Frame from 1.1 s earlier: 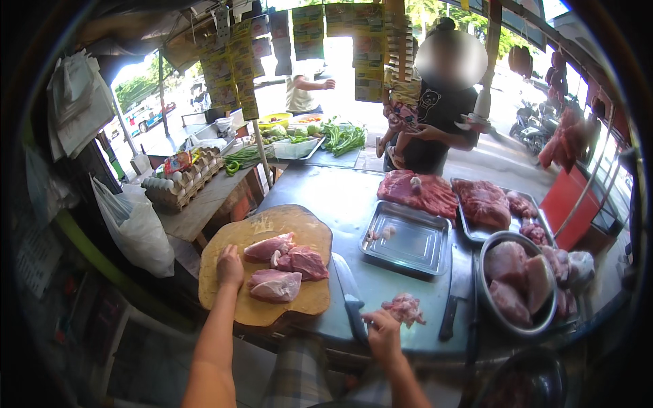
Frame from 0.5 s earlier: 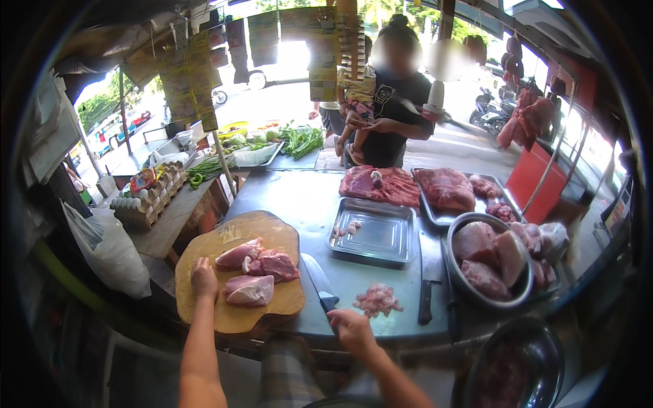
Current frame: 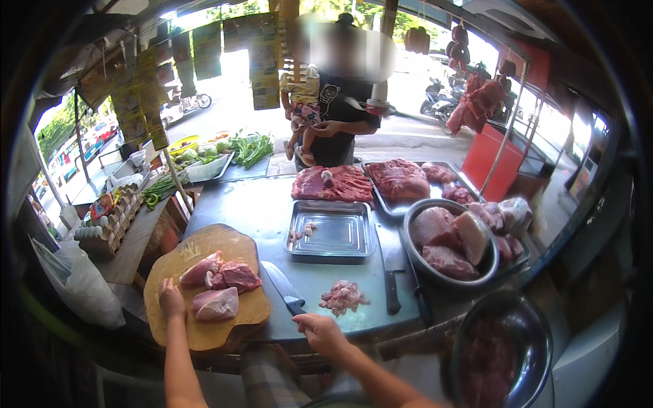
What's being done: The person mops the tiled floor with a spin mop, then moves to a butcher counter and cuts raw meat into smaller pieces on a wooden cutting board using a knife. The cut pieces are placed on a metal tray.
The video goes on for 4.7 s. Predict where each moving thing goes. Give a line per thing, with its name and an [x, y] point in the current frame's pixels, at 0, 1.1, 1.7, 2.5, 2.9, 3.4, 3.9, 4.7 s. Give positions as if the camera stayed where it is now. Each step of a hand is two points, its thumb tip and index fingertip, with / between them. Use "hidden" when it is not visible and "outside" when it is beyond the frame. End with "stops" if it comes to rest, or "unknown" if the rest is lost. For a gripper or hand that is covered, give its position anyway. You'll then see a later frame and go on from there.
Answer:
left hand: [174, 287]/[170, 279] [177, 287]/[173, 279] [179, 286]/[177, 282] [179, 288]/[174, 280] [178, 283]/[179, 283] [184, 276]/[182, 274] [179, 278]/[181, 280] [183, 286]/[176, 279]
right hand: [303, 327]/[294, 317] [290, 331]/[286, 320] [323, 196]/[303, 206] [315, 175]/[300, 171] [293, 177]/[294, 179] [205, 267]/[200, 273] [201, 314]/[199, 315] [198, 341]/[196, 337]

